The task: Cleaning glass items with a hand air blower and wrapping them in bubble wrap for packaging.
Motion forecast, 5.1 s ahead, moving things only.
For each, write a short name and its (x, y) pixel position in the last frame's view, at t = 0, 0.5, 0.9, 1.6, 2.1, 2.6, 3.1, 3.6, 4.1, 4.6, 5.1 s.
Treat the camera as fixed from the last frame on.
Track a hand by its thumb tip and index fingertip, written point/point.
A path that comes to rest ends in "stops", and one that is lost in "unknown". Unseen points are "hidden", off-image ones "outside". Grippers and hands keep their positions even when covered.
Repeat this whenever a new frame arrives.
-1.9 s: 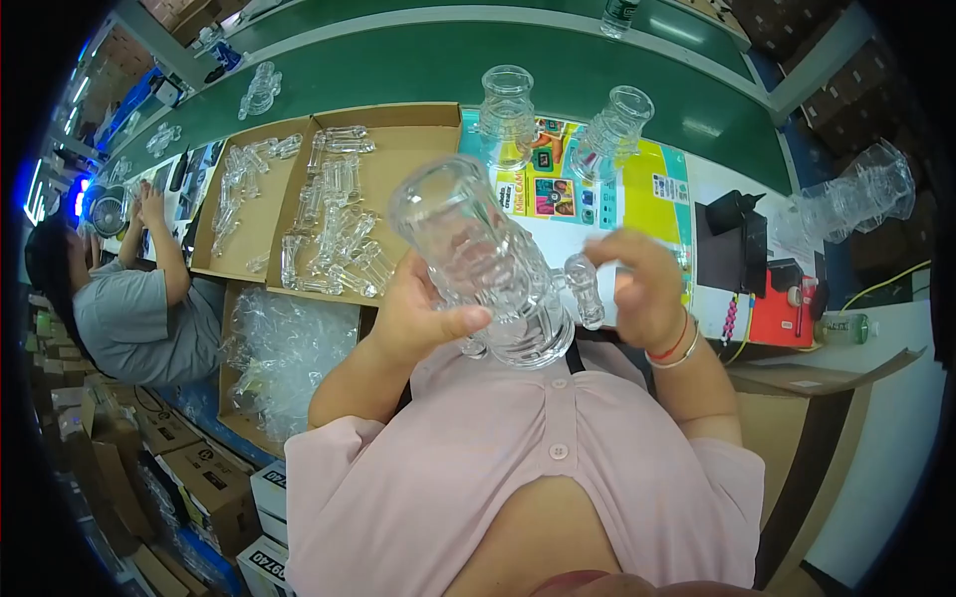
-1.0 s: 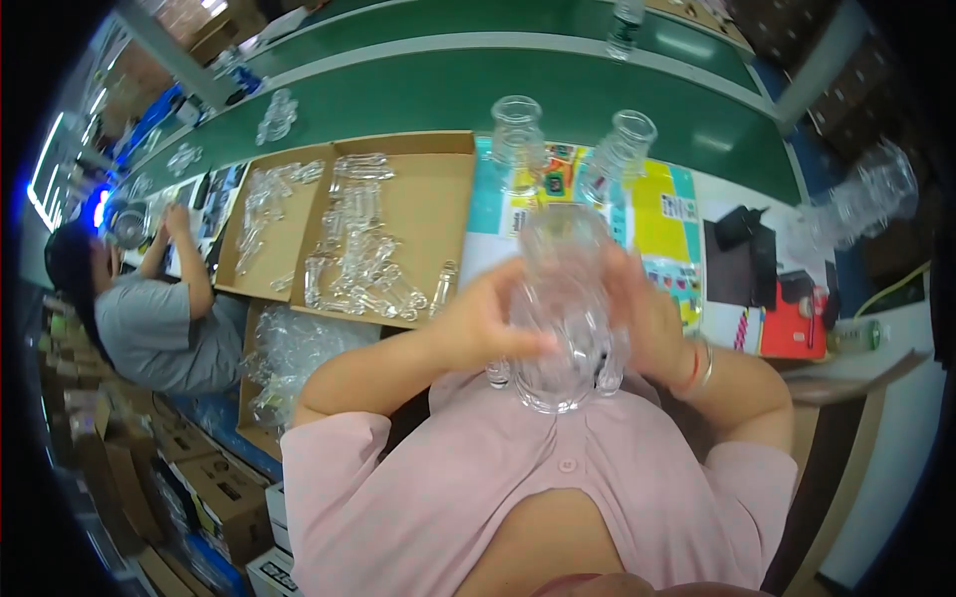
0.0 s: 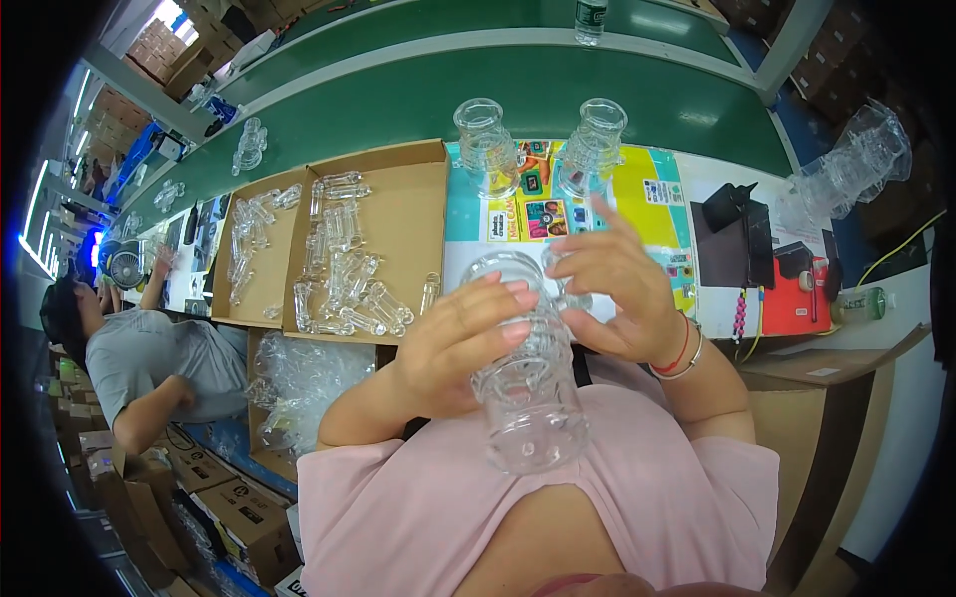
clear plastic figure body with two arms: (523, 366) (540, 220) (364, 77) (344, 114) stops
black squeeze bottle with nozzle: (726, 206) (726, 206) (726, 206) (726, 206) (718, 206) (728, 216) (734, 196) (629, 255) (732, 262) (728, 236) (744, 294)
small clear plastic arm piece: hidden hidden hidden hidden hidden hidden (266, 234) (508, 257) (502, 267) (505, 299) (518, 278)
left hand: (521, 368)/(526, 312) (514, 331)/(500, 264) (363, 108)/(356, 113) (326, 149)/(313, 150) (271, 211)/(258, 211) (289, 233)/(289, 219) (264, 250)/(265, 248) (484, 275)/(473, 241) (488, 275)/(475, 225) (511, 306)/(508, 272) (517, 309)/(515, 263)
right hand: (566, 317)/(569, 283) (592, 265)/(572, 227) (760, 247)/(769, 210) (742, 219)/(778, 228) (728, 217)/(757, 219) (724, 225)/(752, 222) (717, 202)/(737, 197) (654, 258)/(670, 205) (781, 222)/(748, 183) (746, 206)/(719, 194) (761, 229)/(741, 220)

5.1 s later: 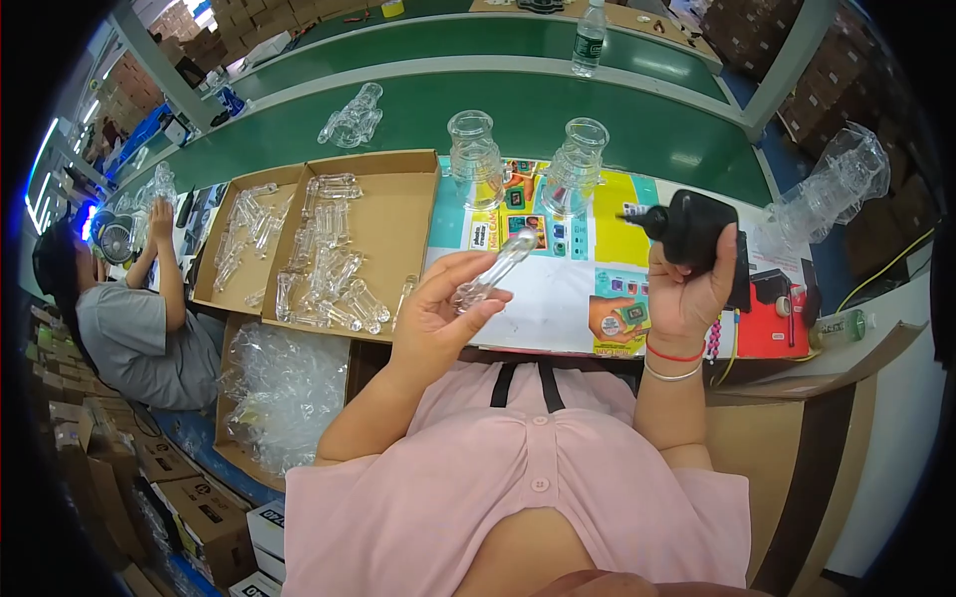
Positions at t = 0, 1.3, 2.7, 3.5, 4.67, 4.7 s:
black squeeze bottle with nozzle: (693, 230) (655, 340) (633, 382) (621, 416) (647, 245) (647, 243)
small clear plastic arm piece: (494, 270) (534, 294) (525, 290) (514, 328) (503, 278) (500, 273)
left hand: (491, 300)/(492, 256) (527, 339)/(500, 311) (517, 326)/(509, 291) (525, 357)/(506, 304) (509, 288)/(497, 249) (506, 280)/(494, 241)
right hand: (730, 231)/(712, 223) (690, 360)/(675, 272) (619, 435)/(669, 347) (606, 479)/(669, 416) (684, 231)/(660, 219) (679, 227)/(658, 222)

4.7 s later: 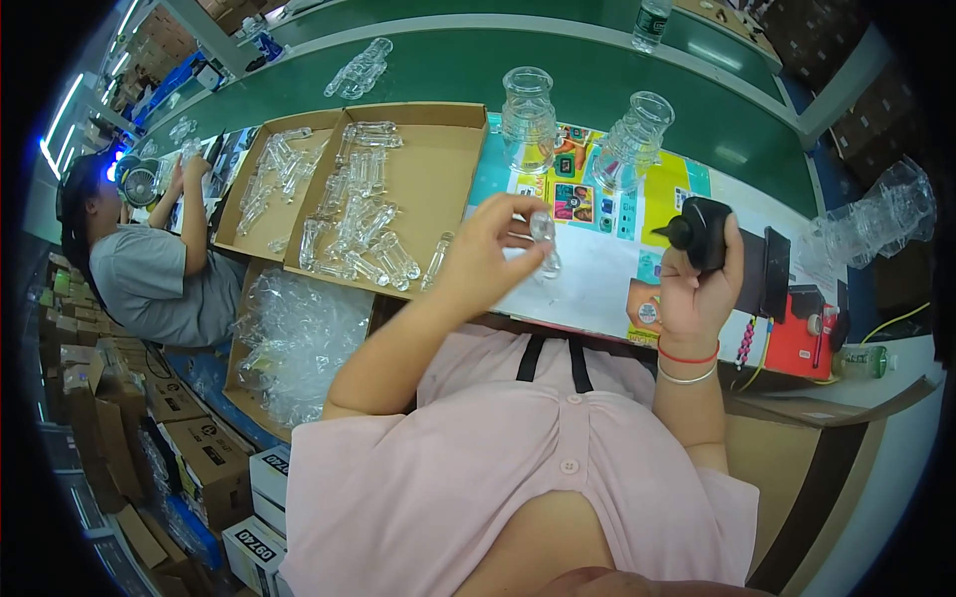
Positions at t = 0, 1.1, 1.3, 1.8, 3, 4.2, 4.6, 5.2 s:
black squeeze bottle with nozzle: (701, 234) (693, 240) (699, 243) (697, 243) (696, 256) (699, 313) (693, 337) (658, 389)
small clear plastic arm piece: (545, 245) (485, 204) stops
small clear plastic arm piece: hidden (396, 189) (444, 197) (484, 240) (572, 260) stops
left hand: (547, 251)/(539, 208) (401, 199)/(389, 194) (436, 200)/(447, 183) (488, 257)/(482, 205) (551, 295)/(547, 241) (554, 311)/(536, 273) (549, 300)/(539, 264) (551, 298)/(545, 255)
right hand: (735, 224)/(715, 215) (718, 223)/(694, 217) (726, 224)/(703, 216) (728, 224)/(706, 219) (755, 241)/(718, 199) (737, 324)/(735, 244) (699, 355)/(736, 272) (620, 417)/(694, 375)

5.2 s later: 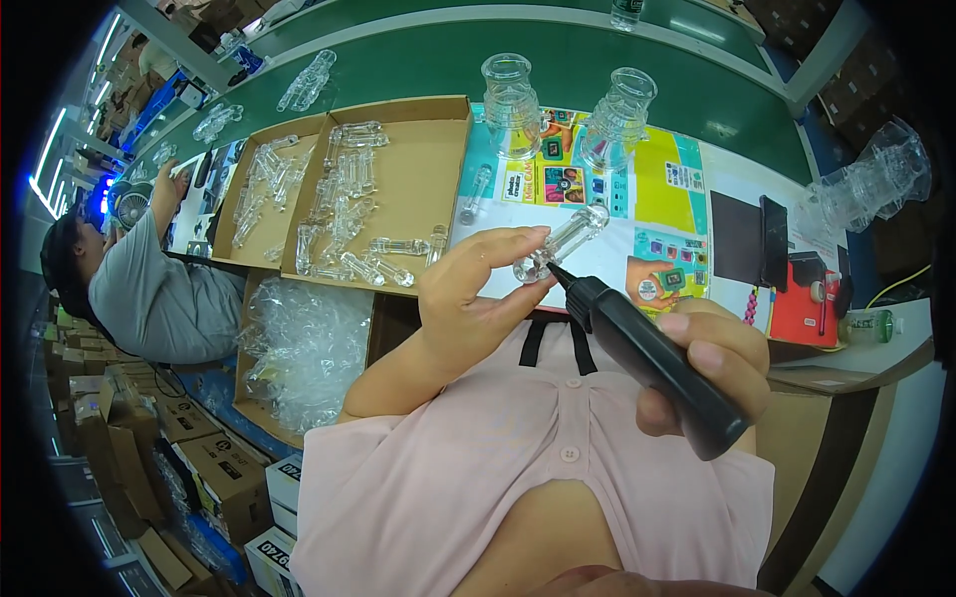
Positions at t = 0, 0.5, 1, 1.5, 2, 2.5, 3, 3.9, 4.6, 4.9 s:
black squeeze bottle with nozzle: (660, 364) (670, 379) (652, 393) (631, 397) (734, 202) (782, 181) (749, 176) stops
small clear plastic arm piece: (562, 243) (572, 282) (570, 283) (552, 250) (563, 245) (561, 248) (577, 230) (687, 190) (631, 232) (607, 241)
clear plastic figure body: (617, 118) (617, 118) (617, 118) (617, 118) (617, 118) (617, 118) (617, 118) (614, 126) (561, 183) (525, 189)
left hand: (547, 280)/(537, 236) (549, 309)/(551, 249) (546, 308)/(545, 251) (543, 290)/(525, 249) (556, 273)/(538, 231) (556, 252)/(541, 217) (573, 199)/(579, 196) (620, 178)/(587, 120) (577, 283)/(531, 159) (543, 285)/(503, 162)
right hand: (623, 395)/(695, 346) (655, 443)/(727, 371) (630, 446)/(704, 401) (605, 421)/(668, 415) (796, 209)/(781, 166) (771, 170)/(785, 166) (780, 178)/(809, 183) (710, 178)/(703, 158) (639, 242)/(647, 186) (608, 253)/(625, 194)

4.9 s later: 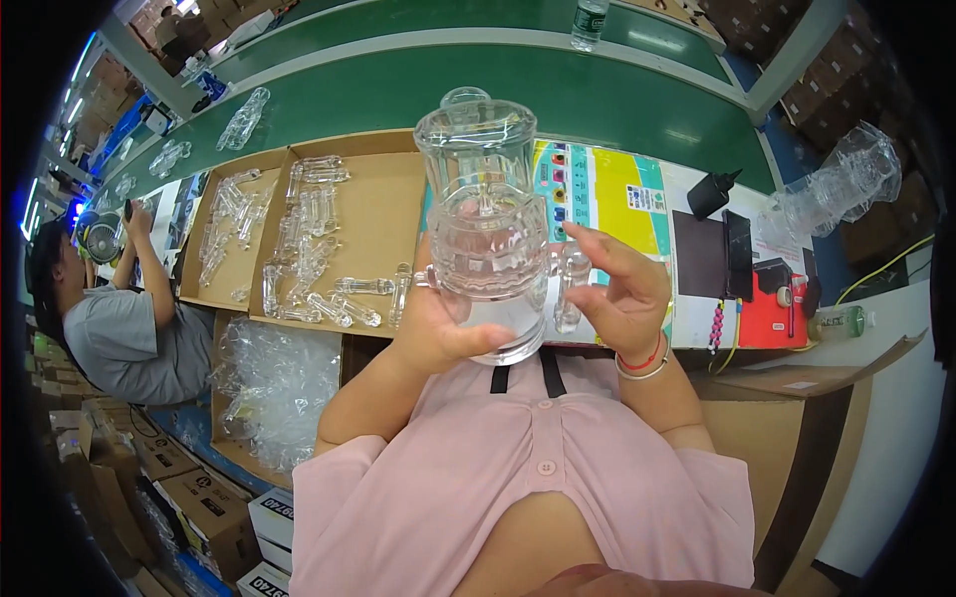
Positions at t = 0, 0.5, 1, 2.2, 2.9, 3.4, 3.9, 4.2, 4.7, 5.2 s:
small clear plastic arm piece: (571, 284) (561, 317) (552, 347) hidden hidden hidden (555, 372) (535, 327) (530, 314) (536, 318)
clear plastic figure body: (487, 239) (541, 452) (497, 289) (534, 391) (517, 473) (538, 500) (508, 318) (427, 317) (454, 357) (545, 311)
left hand: (509, 333)/(464, 207) (505, 442)/(536, 374) (511, 372)/(506, 265) (501, 404)/(507, 337) (498, 483)/(551, 417) (526, 520)/(590, 437) (502, 374)/(524, 285) (443, 406)/(457, 257) (489, 367)/(435, 240) (542, 338)/(528, 281)
right hand: (572, 295)/(588, 236) (617, 383)/(504, 337) (561, 218)/(503, 232) (552, 344)/(548, 325) (558, 458)/(534, 444) (569, 485)/(541, 473) (543, 266)/(500, 255) (563, 326)/(535, 281) (553, 316)/(538, 290) (707, 215)/(706, 191)

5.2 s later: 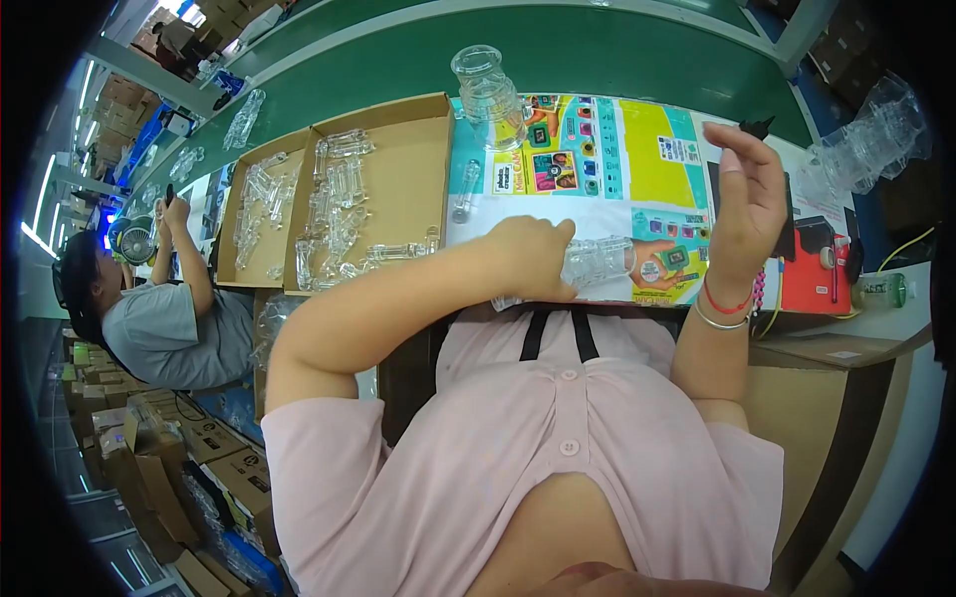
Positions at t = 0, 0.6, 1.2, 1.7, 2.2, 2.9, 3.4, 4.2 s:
small clear plastic arm piece: (466, 191) (466, 191) (466, 191) (466, 191) (477, 191) (532, 244) (535, 268) hidden
small clear plastic arm piece: (556, 267) (564, 272) (522, 249) hidden hidden (423, 316) (425, 327) hidden
clear plastic figure body: (575, 266) (470, 237) (436, 258) (415, 280) (388, 263) (435, 251) (445, 265) (536, 444)
left hand: (575, 296)/(560, 237) (464, 318)/(477, 202) (464, 360)/(439, 221) (393, 321)/(381, 231) (382, 295)/(371, 246) (419, 291)/(420, 220) (440, 318)/(430, 230) (513, 448)/(538, 391)
right hand: (738, 159)/(735, 134) (601, 261)/(582, 217) (539, 272)/(534, 230) (488, 348)/(452, 263) (469, 191)/(485, 150) (547, 208)/(501, 204) (548, 263)/(515, 229) (586, 433)/(503, 387)

